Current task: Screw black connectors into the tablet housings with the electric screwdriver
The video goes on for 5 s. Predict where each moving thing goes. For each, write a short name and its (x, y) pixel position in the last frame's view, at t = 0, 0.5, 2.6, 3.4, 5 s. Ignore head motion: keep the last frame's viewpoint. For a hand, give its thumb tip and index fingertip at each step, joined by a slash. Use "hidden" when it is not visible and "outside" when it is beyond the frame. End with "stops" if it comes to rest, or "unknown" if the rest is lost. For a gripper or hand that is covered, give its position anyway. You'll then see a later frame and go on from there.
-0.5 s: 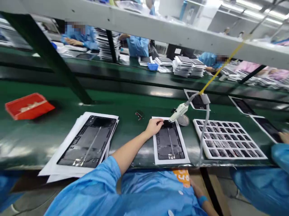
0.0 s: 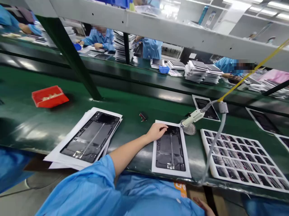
hanging electric screwdriver: (194, 117) (194, 117) (213, 119) (224, 123) (206, 118)
round metal screw dish: (189, 128) (189, 128) (189, 128) (192, 139) (191, 138)
left hand: (166, 129)/(169, 129) (166, 131)/(168, 132) (207, 169)/(213, 172) (192, 151)/(194, 130) (166, 126)/(169, 125)

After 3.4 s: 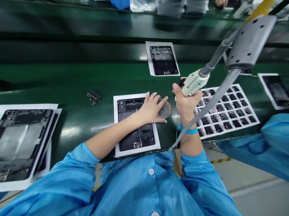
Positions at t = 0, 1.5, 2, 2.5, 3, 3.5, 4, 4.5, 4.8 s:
hanging electric screwdriver: (194, 83) (170, 80) (170, 81) (189, 84) (178, 91) (177, 81) (182, 79) (175, 87) (173, 87)
left hand: (165, 122)/(166, 97) (130, 102)/(135, 99) (112, 93)/(114, 88) (181, 134)/(174, 127) (179, 137)/(170, 130) (124, 105)/(125, 106) (174, 134)/(174, 132) (99, 100)/(97, 95) (100, 101)/(104, 101)
right hand: (173, 84)/(178, 83) (158, 81)/(169, 72) (156, 81)/(169, 72) (170, 78)/(186, 69) (159, 87)/(172, 80) (158, 83)/(167, 75) (161, 81)/(169, 69) (158, 87)/(165, 80) (157, 88)/(163, 82)

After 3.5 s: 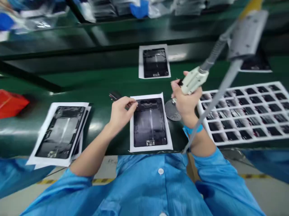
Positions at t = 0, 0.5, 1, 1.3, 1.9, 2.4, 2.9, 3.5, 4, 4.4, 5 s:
hanging electric screwdriver: (193, 80) (200, 78) (192, 86) (190, 87) (193, 86) (195, 86) (194, 85) (192, 86) (192, 85) (192, 86) (180, 78)
left hand: (140, 104)/(140, 105) (189, 135)/(188, 133) (119, 100)/(117, 95) (119, 100)/(122, 101) (135, 100)/(134, 101) (162, 97)/(160, 100) (160, 100)/(158, 102) (160, 98)/(160, 100) (160, 99)/(158, 100) (160, 103)/(159, 104) (159, 101)/(160, 105)
right hand: (173, 83)/(183, 75) (176, 81)/(185, 69) (173, 87)/(180, 80) (171, 88)/(178, 82) (174, 87)/(182, 79) (176, 86)/(184, 81) (176, 86)/(183, 81) (175, 87)/(182, 81) (174, 87)/(179, 81) (174, 87)/(181, 81) (162, 79)/(173, 70)

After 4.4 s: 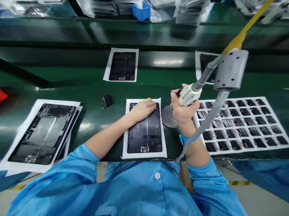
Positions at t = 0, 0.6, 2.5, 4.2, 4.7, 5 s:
hanging electric screwdriver: (190, 95) (179, 86) (171, 90) hidden hidden hidden
left hand: (156, 108)/(156, 109) (156, 106)/(156, 110) (119, 194)/(137, 182) (2, 163)/(1, 160) (16, 143)/(17, 142) (142, 110)/(143, 106)
right hand: (172, 94)/(179, 88) (161, 85)/(171, 77) (154, 89)/(162, 85) unknown

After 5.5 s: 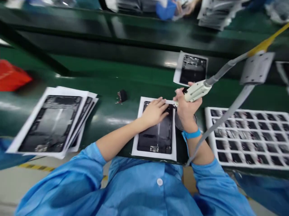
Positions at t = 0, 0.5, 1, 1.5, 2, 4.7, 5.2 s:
hanging electric screwdriver: (196, 91) (224, 98) (220, 96) (218, 99) (216, 100) hidden hidden
black tablet housing on white sheet: (156, 128) (156, 128) (156, 128) (156, 128) (156, 128) (158, 131) (144, 108)
left hand: (167, 113)/(168, 106) (167, 112)/(168, 105) (167, 112)/(168, 105) (169, 117)/(169, 108) (171, 121)/(172, 112) (142, 135)/(142, 121) (130, 101)/(133, 84)
right hand: (179, 89)/(187, 84) (203, 92)/(217, 87) (201, 91)/(217, 85) (196, 93)/(210, 90) (193, 97)/(209, 91) unknown

